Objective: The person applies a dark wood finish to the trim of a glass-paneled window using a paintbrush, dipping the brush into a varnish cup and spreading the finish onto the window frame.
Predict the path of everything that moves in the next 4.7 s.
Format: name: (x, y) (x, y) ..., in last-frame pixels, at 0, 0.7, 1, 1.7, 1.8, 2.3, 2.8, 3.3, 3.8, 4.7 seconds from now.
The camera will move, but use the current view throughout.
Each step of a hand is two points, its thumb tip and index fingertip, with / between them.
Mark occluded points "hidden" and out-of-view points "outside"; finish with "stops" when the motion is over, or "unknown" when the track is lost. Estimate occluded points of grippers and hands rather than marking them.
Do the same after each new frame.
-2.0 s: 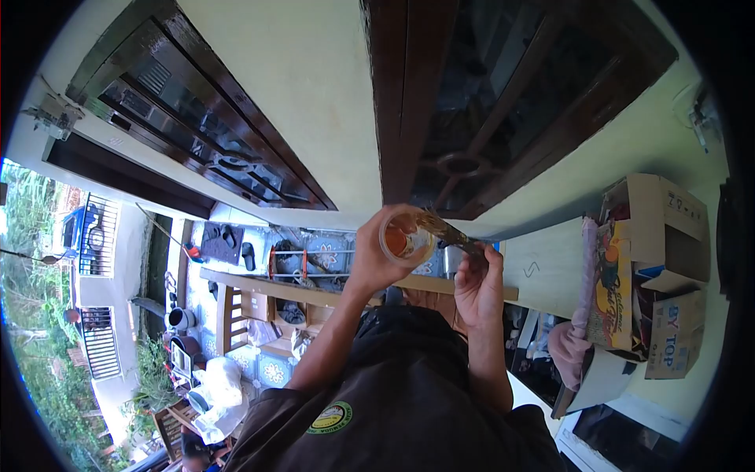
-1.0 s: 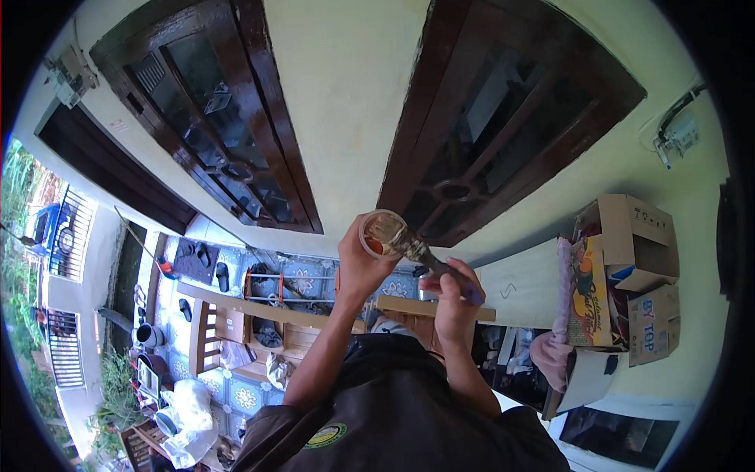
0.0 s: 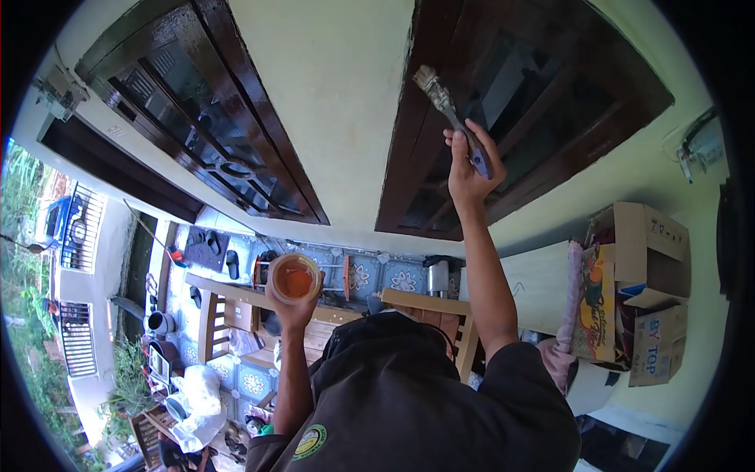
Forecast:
clear plastic varnish cup: (294, 278) (278, 287) (283, 290) (285, 291) (286, 289) (298, 288) (301, 293) (302, 295) (294, 292) (305, 291)
paintbrush with purple handle: (452, 117) (449, 110) (427, 150) (417, 173) (428, 164) (423, 163) (423, 147) (432, 142) (426, 149) (426, 156)
left hand: (325, 276)/(300, 263) (309, 282)/(281, 268) (312, 284)/(286, 270) (313, 286)/(278, 273) (317, 286)/(282, 273) (328, 288)/(295, 270) (333, 293)/(300, 274) (333, 294)/(299, 275) (324, 291)/(291, 274) (336, 292)/(303, 271)
right hand: (460, 133)/(465, 120) (456, 128)/(463, 119) (433, 160)/(437, 151) (420, 180)/(424, 171) (433, 174)/(438, 166) (427, 176)/(433, 167) (426, 161)/(432, 152) (436, 157)/(443, 149) (426, 162)/(434, 152) (426, 167)/(435, 159)

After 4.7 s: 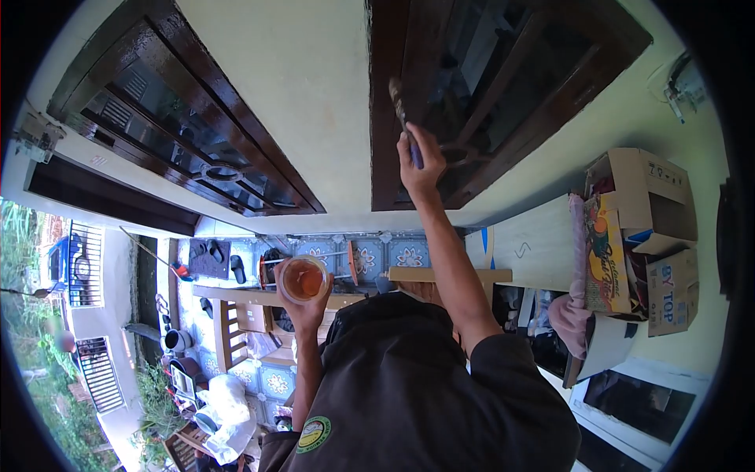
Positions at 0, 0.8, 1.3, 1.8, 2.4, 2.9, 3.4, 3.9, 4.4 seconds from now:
paintbrush with purple handle: (405, 123) (407, 169) (407, 117) (405, 54) (427, 55) (435, 55) (421, 80) (400, 151) (400, 153)
right hand: (407, 135)/(414, 124) (407, 173)/(411, 165) (409, 133)/(416, 121) (408, 75)/(420, 60) (430, 75)/(442, 62) (436, 63)/(445, 51) (425, 81)/(428, 73) (404, 152)/(407, 140) (403, 163)/(407, 154)

